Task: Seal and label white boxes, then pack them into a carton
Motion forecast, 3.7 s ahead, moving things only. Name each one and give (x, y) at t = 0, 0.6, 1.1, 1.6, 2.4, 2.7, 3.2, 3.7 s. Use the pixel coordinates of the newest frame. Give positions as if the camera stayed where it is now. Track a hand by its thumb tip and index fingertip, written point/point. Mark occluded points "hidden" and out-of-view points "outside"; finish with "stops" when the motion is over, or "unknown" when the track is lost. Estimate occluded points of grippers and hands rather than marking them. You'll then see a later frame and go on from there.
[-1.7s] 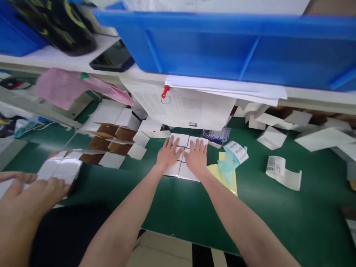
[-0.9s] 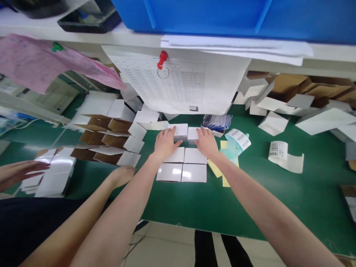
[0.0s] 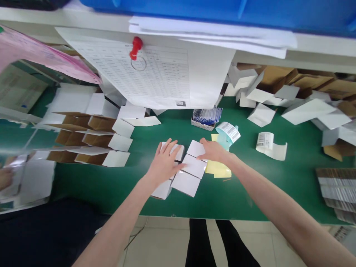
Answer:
small white box: (197, 150) (283, 192) (299, 196) (321, 215) (312, 194) (318, 195) stops
small white box: (194, 166) (204, 174) (223, 177) (280, 235) (294, 194) stops
small white box: (186, 183) (186, 183) (186, 183) (186, 183) (186, 183) (193, 188) (248, 197) (268, 193)
left hand: (187, 166)/(183, 147) (210, 194)/(211, 173) (223, 190)/(226, 172) (287, 254)/(287, 226) (303, 204)/(295, 182) (211, 203)/(216, 181) (259, 211)/(261, 187) (232, 189)/(217, 175)
right hand: (198, 158)/(201, 143) (283, 199)/(287, 180) (302, 207)/(301, 189) (333, 228)/(325, 208) (320, 206)/(317, 185) (302, 202)/(297, 185) stops

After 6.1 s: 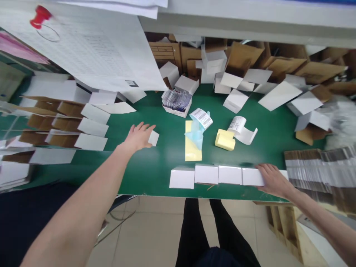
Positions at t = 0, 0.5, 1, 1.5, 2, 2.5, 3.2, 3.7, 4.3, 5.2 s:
small white box: hidden (148, 171) (158, 177) (161, 183) stops
yellow sticker backing sheet: (225, 139) (225, 139) (249, 178) outside outside outside outside outside outside outside
right hand: (258, 183)/(255, 169) (246, 142)/(241, 141) (280, 178)/(267, 172) outside unknown

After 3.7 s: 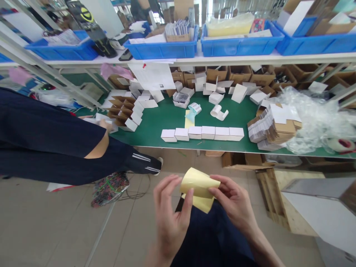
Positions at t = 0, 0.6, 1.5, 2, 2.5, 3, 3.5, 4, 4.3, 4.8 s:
yellow sticker backing sheet: (200, 188) (212, 195) (208, 198) (206, 210) (179, 192) (163, 183) (134, 133) (160, 122) (171, 131) (169, 132)
clear round seal sticker: hidden hidden hidden hidden hidden (161, 147) (165, 126) (167, 128) (167, 130) (166, 131)
left hand: (191, 191)/(183, 178) (198, 193)/(203, 189) (199, 194)/(203, 187) (186, 187)/(192, 181) (156, 168)/(162, 164) (149, 166)/(156, 161) (131, 135)/(135, 132) (160, 138)/(152, 128) (164, 140)/(162, 133) (163, 138)/(163, 135)
right hand: (211, 190)/(210, 178) (211, 191)/(209, 189) (208, 194)/(205, 195) (198, 187)/(197, 174) (166, 165)/(163, 164) (163, 147)/(164, 147) (167, 137)/(163, 127) (168, 138)/(165, 130) stops

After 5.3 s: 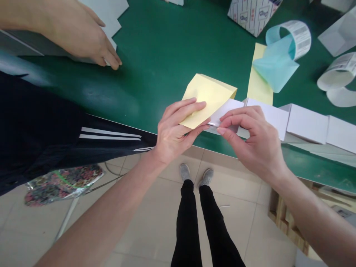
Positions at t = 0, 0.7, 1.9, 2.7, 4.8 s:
yellow sticker backing sheet: (207, 98) (206, 98) (206, 96) (204, 102) (277, 229)
left hand: (207, 127)/(210, 118) (205, 127)/(208, 121) (206, 127)/(210, 118) (202, 128)/(212, 124) (258, 254)/(250, 211)
right hand: (221, 129)/(222, 129) (218, 128)/(216, 127) (219, 131)/(211, 128) (223, 132)/(219, 124) (298, 209)/(294, 203)

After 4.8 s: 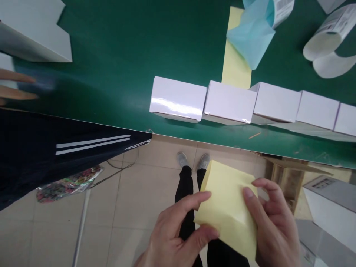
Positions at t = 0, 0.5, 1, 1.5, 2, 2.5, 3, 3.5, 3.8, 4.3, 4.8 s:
yellow sticker backing sheet: (229, 208) (224, 184) (219, 189) (217, 199) (211, 204) (199, 194) (178, 183) (206, 199) (210, 200) (206, 194) (204, 206)
left hand: (212, 228)/(206, 195) (208, 192)/(212, 186) (212, 188)/(215, 189) (209, 193)/(214, 189) (202, 197)/(202, 194) (194, 192)/(196, 197) (197, 192)/(198, 196) (202, 192)/(205, 208) (205, 189)/(206, 204) (209, 193)/(206, 207) (198, 198)/(197, 185)
right hand: (247, 191)/(251, 184) (235, 192)/(236, 182) (221, 195)/(215, 188) (222, 196)/(215, 191) (217, 198)/(210, 193) (207, 213)/(205, 194) (202, 211)/(197, 193) (202, 218)/(203, 197) (206, 213)/(208, 195) (206, 211)/(211, 196) (213, 194)/(210, 188)

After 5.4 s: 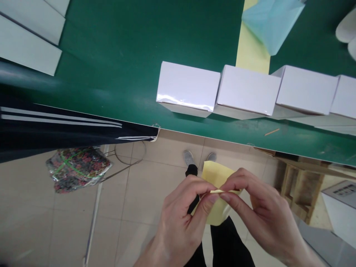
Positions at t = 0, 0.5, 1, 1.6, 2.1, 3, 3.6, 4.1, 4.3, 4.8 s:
yellow sticker backing sheet: (217, 191) (214, 195) (219, 204) (224, 210) (227, 209) (215, 189) (198, 172) (195, 171) (198, 161) (228, 135)
clear round seal sticker: hidden hidden hidden hidden hidden hidden hidden (225, 191) (258, 156) (254, 108)
left hand: (212, 199)/(219, 194) (213, 196)/(211, 180) (209, 192)/(217, 180) (212, 194)/(221, 184) (210, 194)/(220, 186) (209, 178)/(209, 173) (212, 195)/(215, 184) (206, 191)/(210, 179) (196, 168)/(204, 158) (233, 118)/(242, 97)
right hand: (224, 197)/(224, 195) (226, 188)/(225, 180) (224, 198)/(218, 187) (223, 196)/(219, 196) (223, 199)/(224, 203) (224, 187)/(223, 183) (222, 185)/(220, 193) (236, 189)/(236, 200) (269, 164)/(262, 170) (264, 115)/(258, 117)

